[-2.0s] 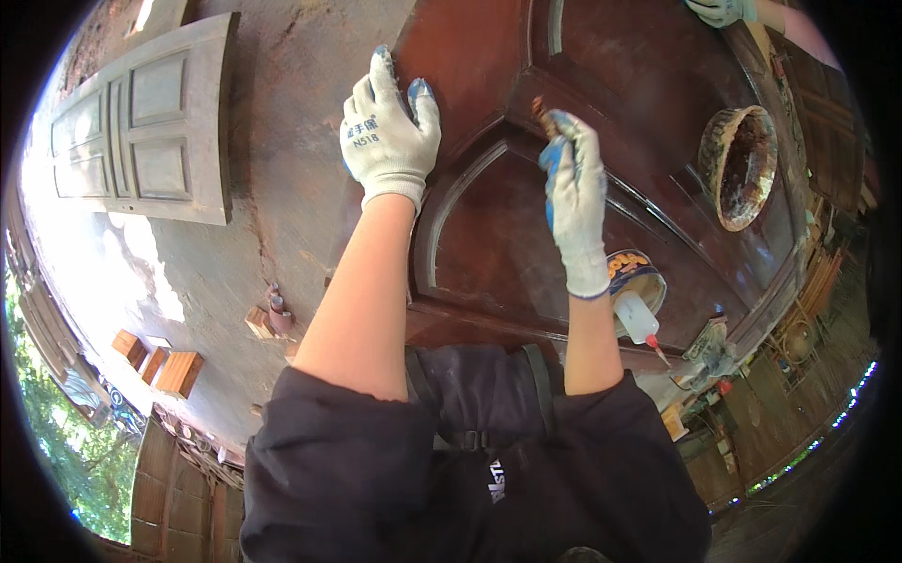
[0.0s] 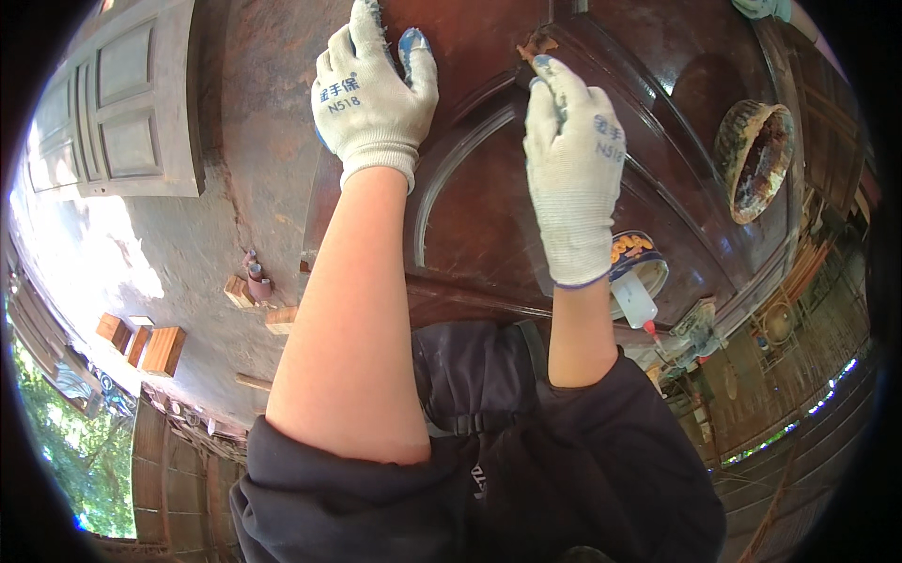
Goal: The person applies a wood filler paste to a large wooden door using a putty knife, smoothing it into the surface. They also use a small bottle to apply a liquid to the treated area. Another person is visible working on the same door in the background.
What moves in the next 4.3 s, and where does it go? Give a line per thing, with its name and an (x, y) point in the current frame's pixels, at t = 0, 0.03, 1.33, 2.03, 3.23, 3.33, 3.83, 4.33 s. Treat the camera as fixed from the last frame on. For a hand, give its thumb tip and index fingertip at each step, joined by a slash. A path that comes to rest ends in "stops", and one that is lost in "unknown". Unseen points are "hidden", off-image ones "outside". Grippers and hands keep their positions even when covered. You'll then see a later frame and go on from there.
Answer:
small metal putty knife: (533, 59) (539, 55) (537, 50) (529, 54) (586, 66) (598, 67) (617, 88) (559, 208)
right hand: (536, 86)/(546, 66) (542, 83)/(552, 64) (547, 72)/(556, 54) (527, 92)/(544, 62) (601, 88)/(593, 72) (616, 85)/(606, 66) (635, 105)/(610, 91) (574, 225)/(557, 208)

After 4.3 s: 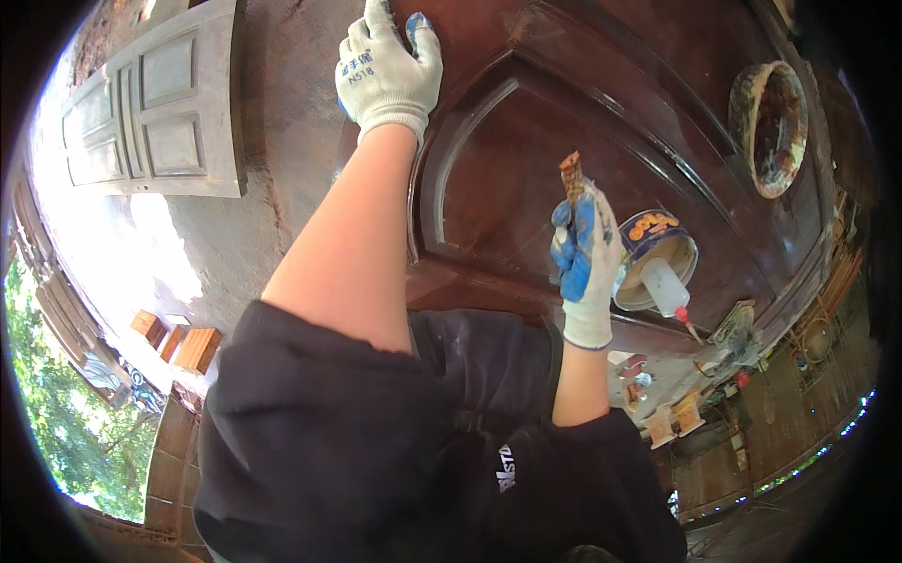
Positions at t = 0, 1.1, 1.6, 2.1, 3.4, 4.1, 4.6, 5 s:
small metal putty knife: (574, 183) (544, 17) (529, 60) (531, 63) (535, 61) (525, 55) stops
right hand: (589, 198)/(573, 185) (566, 46)/(549, 27) (529, 97)/(536, 67) (524, 99)/(536, 71) (529, 93)/(542, 69) (531, 85)/(538, 63) (546, 80)/(546, 62) (549, 73)/(547, 58)

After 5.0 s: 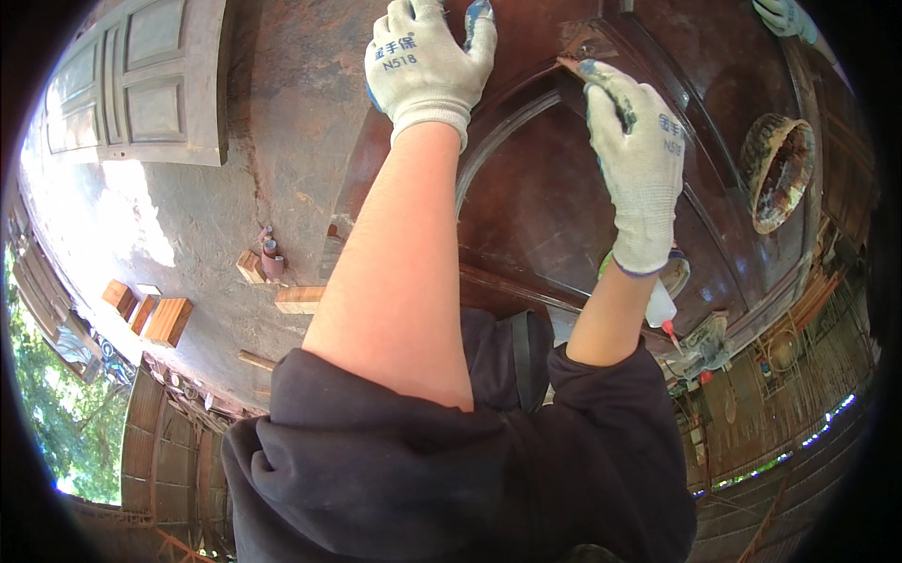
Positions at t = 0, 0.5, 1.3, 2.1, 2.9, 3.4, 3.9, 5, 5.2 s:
small metal putty knife: (575, 68) (579, 73) (561, 84) (563, 311) hidden hidden hidden (441, 248) (442, 246)
left hand: (483, 7)/outside (483, 7)/outside (480, 6)/outside (483, 7)/outside (334, 257)/(319, 247) (351, 241)/(364, 226) (300, 248)/(325, 225) stops
right hand: (594, 94)/(593, 76) (596, 94)/(599, 84) (584, 105)/(581, 94) (564, 332)/(563, 310) unknown

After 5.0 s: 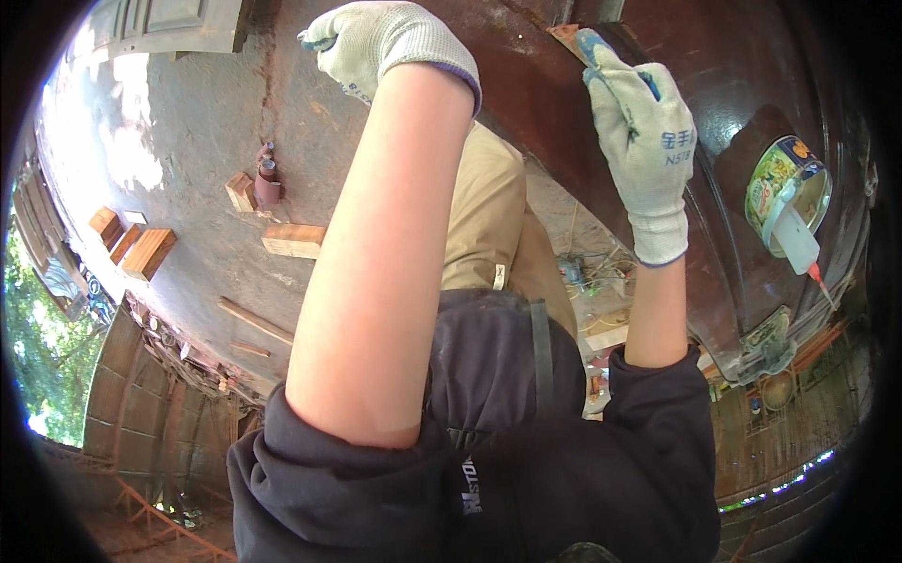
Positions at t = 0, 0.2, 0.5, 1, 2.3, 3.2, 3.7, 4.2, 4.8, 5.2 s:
small metal putty knife: (574, 41) (577, 38) (592, 46) (582, 35) (581, 38) (585, 38) (598, 44) (586, 37) (594, 40) (608, 24)
left hand: (308, 45)/(345, 50) (310, 43)/(344, 48) (309, 40)/(341, 45) (317, 28)/(342, 39) (354, 13)/(350, 42) (375, 18)/(350, 44) (386, 22)/(350, 42) (393, 35)/(352, 45) (397, 49)/(354, 47) (403, 55)/(363, 44)
right hand: (592, 80)/(591, 50) (599, 79)/(599, 53) (608, 85)/(609, 60) (603, 79)/(604, 60) (608, 78)/(610, 52) (624, 63)/(614, 41) (634, 45)/(629, 36) (627, 29)/(628, 52) (632, 40)/(624, 33) (647, 26)/(631, 39)

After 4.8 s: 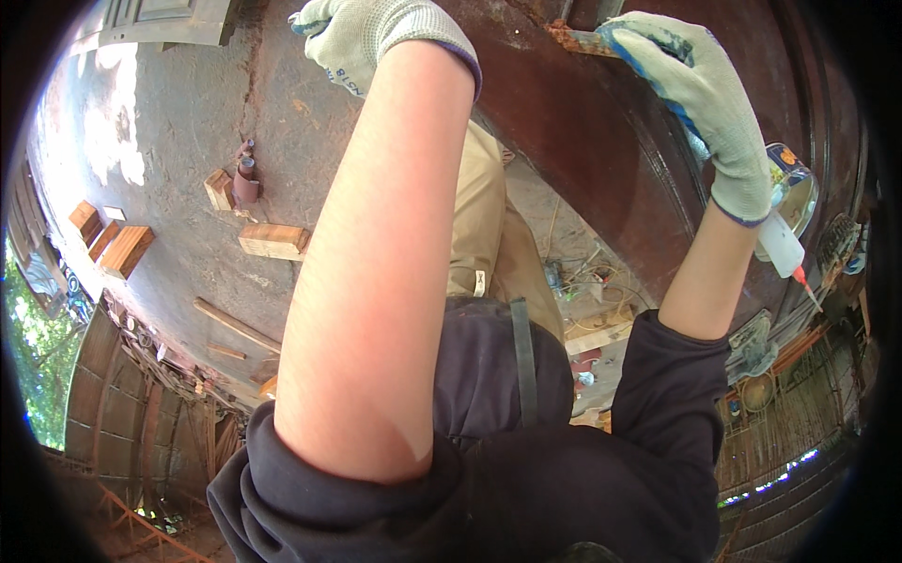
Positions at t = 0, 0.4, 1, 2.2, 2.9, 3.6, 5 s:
small metal putty knife: (588, 42) (604, 26) (581, 34) (575, 23) (585, 7) (573, 36) (635, 265)
left hand: (386, 44)/(342, 40) (391, 50)/(351, 38) (382, 54)/(342, 45) (366, 59)/(332, 59) (369, 49)/(335, 65) (328, 32)/(319, 70) (385, 59)/(350, 48)
right hand: (626, 44)/(618, 36) (643, 30)/(626, 42) (603, 76)/(605, 47) (635, 40)/(622, 30) (636, 32)/(633, 24) (612, 67)/(605, 40) (644, 300)/(641, 264)

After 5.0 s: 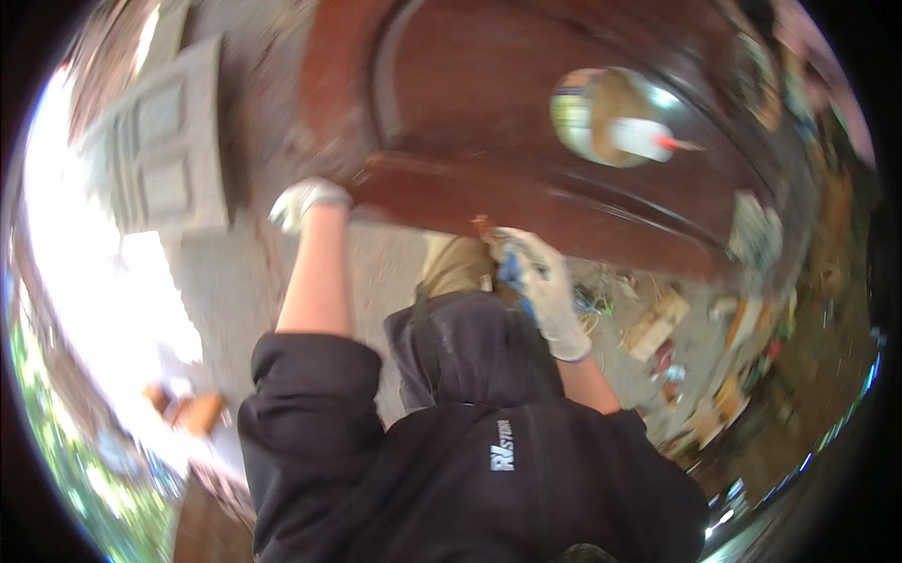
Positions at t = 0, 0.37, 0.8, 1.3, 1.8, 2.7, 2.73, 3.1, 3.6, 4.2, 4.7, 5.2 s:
small metal putty knife: (489, 235) (569, 219) (650, 263) (707, 304) (722, 365) (751, 309) (752, 308) (755, 311) (758, 320) (759, 322) (753, 311) (750, 268)
left hand: (332, 205)/(313, 207) (308, 176)/(288, 171) (284, 194)/(264, 201) (529, 165)/(526, 154) (731, 304)/(737, 303) (730, 304)/(738, 297) (731, 304)/(739, 294) (714, 331)/(722, 321) (730, 328)/(735, 325) (732, 330)/(743, 319) (721, 338)/(723, 334) (736, 280)/(743, 262)
right hand: (511, 251)/(497, 233) (587, 247)/(588, 226) (651, 283)/(649, 270) (705, 318)/(702, 307) (720, 373)/(717, 367) (754, 316)/(749, 315) (755, 316)/(749, 314) (758, 317)/(752, 312) (761, 326)/(753, 318) (761, 328)/(755, 325) (755, 317)/(749, 311) (748, 279)/(752, 272)

